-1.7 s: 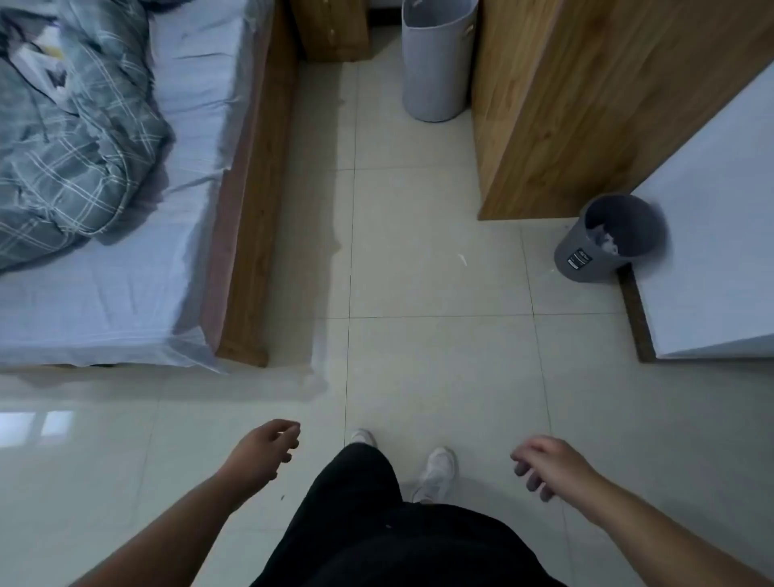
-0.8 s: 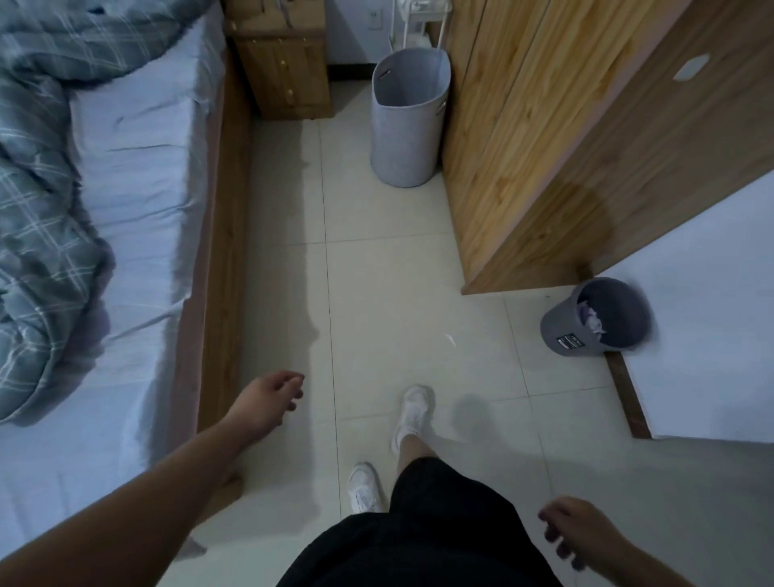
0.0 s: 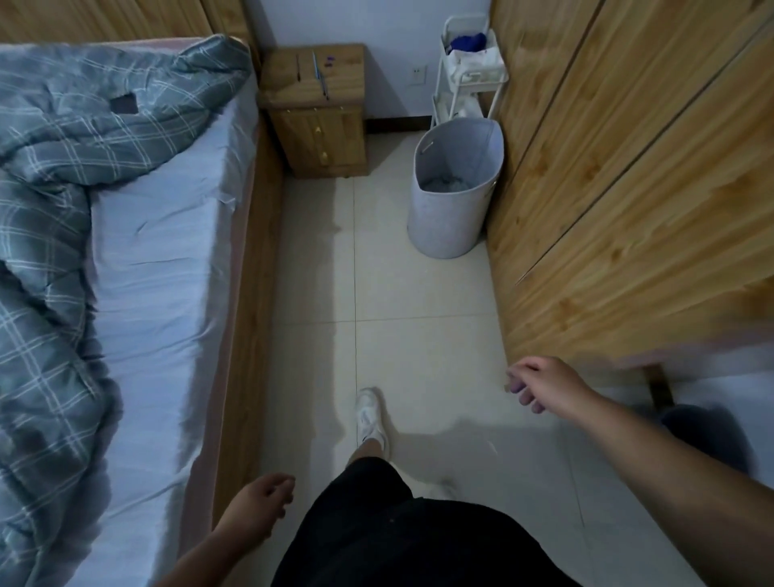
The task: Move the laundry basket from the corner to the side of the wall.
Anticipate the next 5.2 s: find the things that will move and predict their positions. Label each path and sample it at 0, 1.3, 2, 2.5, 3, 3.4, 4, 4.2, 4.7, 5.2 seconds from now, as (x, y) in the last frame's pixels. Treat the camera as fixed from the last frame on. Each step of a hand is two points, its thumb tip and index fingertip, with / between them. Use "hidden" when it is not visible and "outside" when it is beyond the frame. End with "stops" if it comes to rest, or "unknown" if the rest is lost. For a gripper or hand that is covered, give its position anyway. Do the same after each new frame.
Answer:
gray fabric laundry basket: (453, 188) (453, 188) (453, 188) (453, 189) (448, 197) (446, 168) (451, 160) (453, 173) (424, 243) (405, 313)
left hand: (289, 481)/(294, 488) (317, 183)/(320, 185) (398, 74)/(394, 90) (432, 139)/(429, 131) (416, 148)/(425, 148) (412, 91)/(423, 94) (432, 41)/(441, 50) (460, 43)/(473, 55) (492, 125)/(497, 146) (503, 251)/(499, 242)
right hand: (514, 373)/(511, 383) (481, 109)/(478, 119) (478, 163)/(474, 169) (492, 172)/(489, 183) (485, 178)/(480, 182) (503, 132)/(499, 138) (502, 141)/(495, 149) (486, 156)/(480, 155) (391, 248)/(385, 234) (333, 329)/(335, 318)

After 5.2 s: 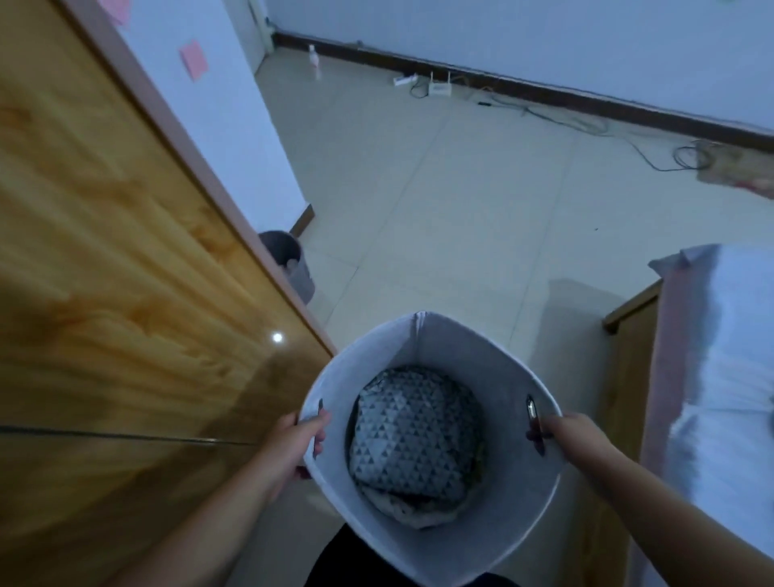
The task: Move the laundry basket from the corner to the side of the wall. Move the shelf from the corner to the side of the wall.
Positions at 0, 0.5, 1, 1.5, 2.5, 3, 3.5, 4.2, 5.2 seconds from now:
gray fabric laundry basket: (429, 445) (457, 328) (485, 233) (506, 152) (518, 30) outside outside (485, 53) (479, 66)
left hand: (333, 415)/(327, 429) (363, 252)/(380, 277) (411, 149)/(420, 183) (442, 77)/(452, 105) outside outside outside (458, 25)/(459, 26) outside
right hand: (540, 432)/(533, 444) (552, 316)/(549, 326) (572, 216)/(567, 229) (581, 116)/(580, 130) outside/(577, 9) outside outside (524, 29)/(522, 32) outside

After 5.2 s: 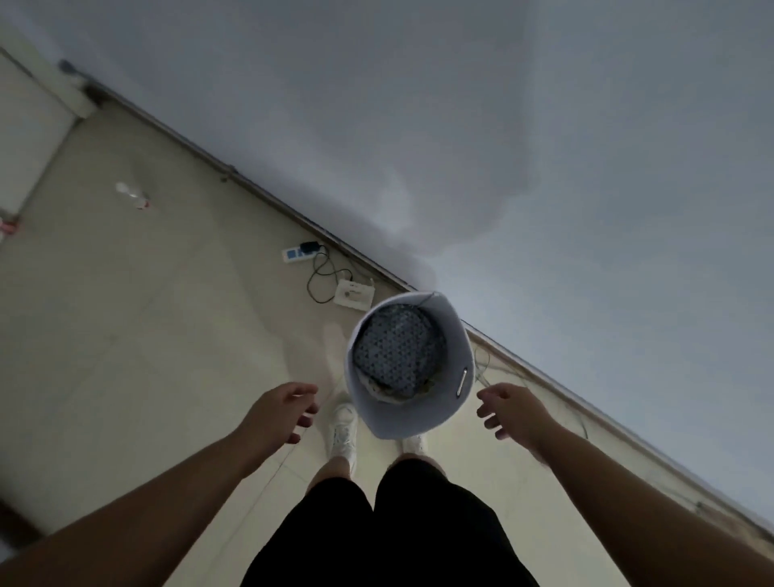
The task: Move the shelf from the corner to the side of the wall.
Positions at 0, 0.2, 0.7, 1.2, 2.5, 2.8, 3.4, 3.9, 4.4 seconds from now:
left hand: (308, 396)/(318, 392) (271, 445)/(281, 436) outside outside outside outside outside unknown
right hand: (486, 400)/(480, 408) (487, 401)/(485, 409) (382, 446)/(392, 460) outside outside outside outside outside unknown

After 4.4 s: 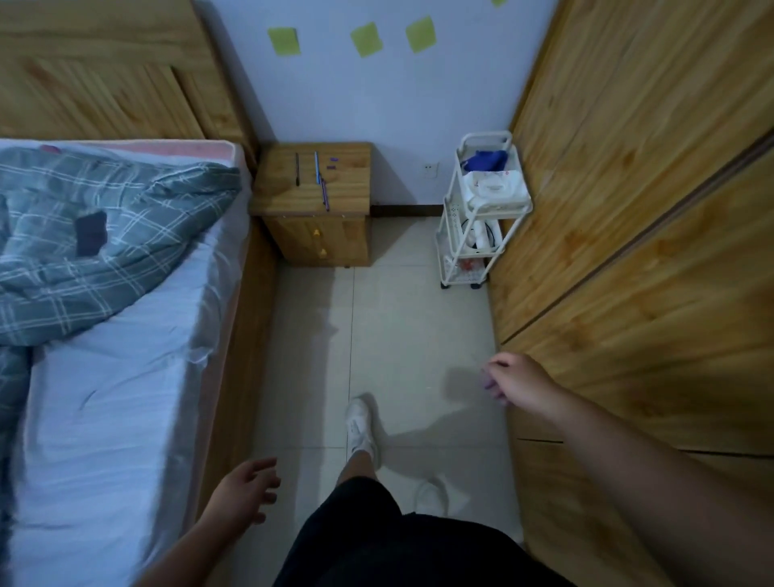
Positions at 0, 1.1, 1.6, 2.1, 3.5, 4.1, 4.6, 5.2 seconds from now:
white tiered rolling shelf: (481, 212) (481, 212) (481, 212) (483, 223) (452, 287) (421, 377) (408, 481) outside
blue rag: (484, 161) (484, 161) (484, 161) (484, 161) (486, 187) (469, 319) (477, 476) outside
left hand: (268, 478)/(275, 470) (334, 188)/(338, 192) unknown
right hand: (488, 368)/(482, 377) (493, 184)/(488, 189) (486, 163)/(481, 170) (500, 197)/(506, 204) (449, 255)/(453, 248) (363, 360)/(374, 358) (337, 499)/(349, 501) outside

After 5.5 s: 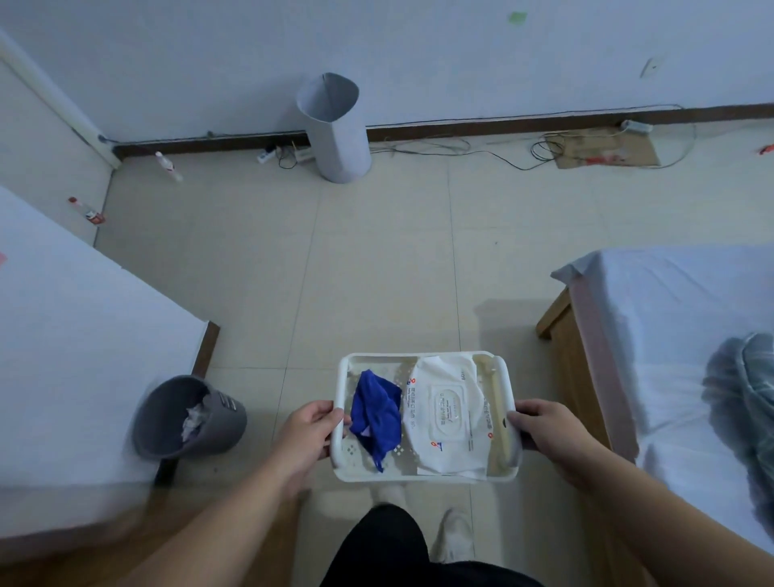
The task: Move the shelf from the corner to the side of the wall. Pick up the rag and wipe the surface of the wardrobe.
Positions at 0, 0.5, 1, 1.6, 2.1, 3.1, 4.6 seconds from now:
white tiered rolling shelf: (424, 416) (416, 265) (423, 169) (409, 95) (410, 63) (404, 49) (405, 77)
blue rag: (376, 416) (378, 262) (392, 163) (383, 90) (387, 55) (386, 42) (389, 65)
left hand: (337, 412)/(345, 413) (349, 264)/(354, 266) (369, 165)/(374, 166) (364, 95)/(369, 93) (369, 57)/(373, 57) (373, 43)/(376, 45) (356, 68)/(359, 74)
right hand: (511, 416)/(500, 417) (479, 258)/(471, 260) (476, 159)/(469, 161) (451, 79)/(443, 78) (446, 45)/(441, 48) (433, 29)/(428, 30) (395, 58)/(395, 60)

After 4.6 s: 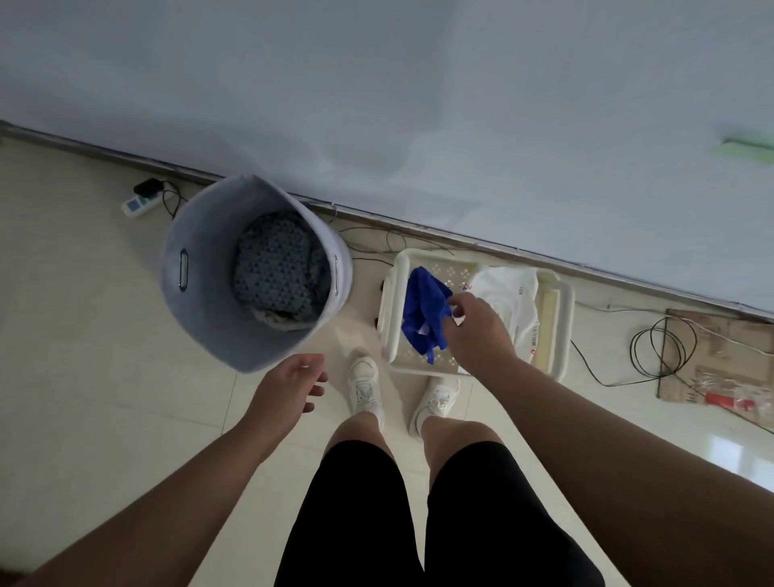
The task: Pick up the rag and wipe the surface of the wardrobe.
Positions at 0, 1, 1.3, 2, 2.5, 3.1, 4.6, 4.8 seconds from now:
blue rag: (426, 311) (479, 382) (467, 392) outside outside outside outside outside
left hand: (319, 357)/(324, 362) (214, 450)/(223, 425) outside/(177, 584) outside outside outside outside outside
right hand: (450, 316)/(448, 301) (494, 376)/(486, 369) (485, 384)/(469, 380) outside outside outside outside outside

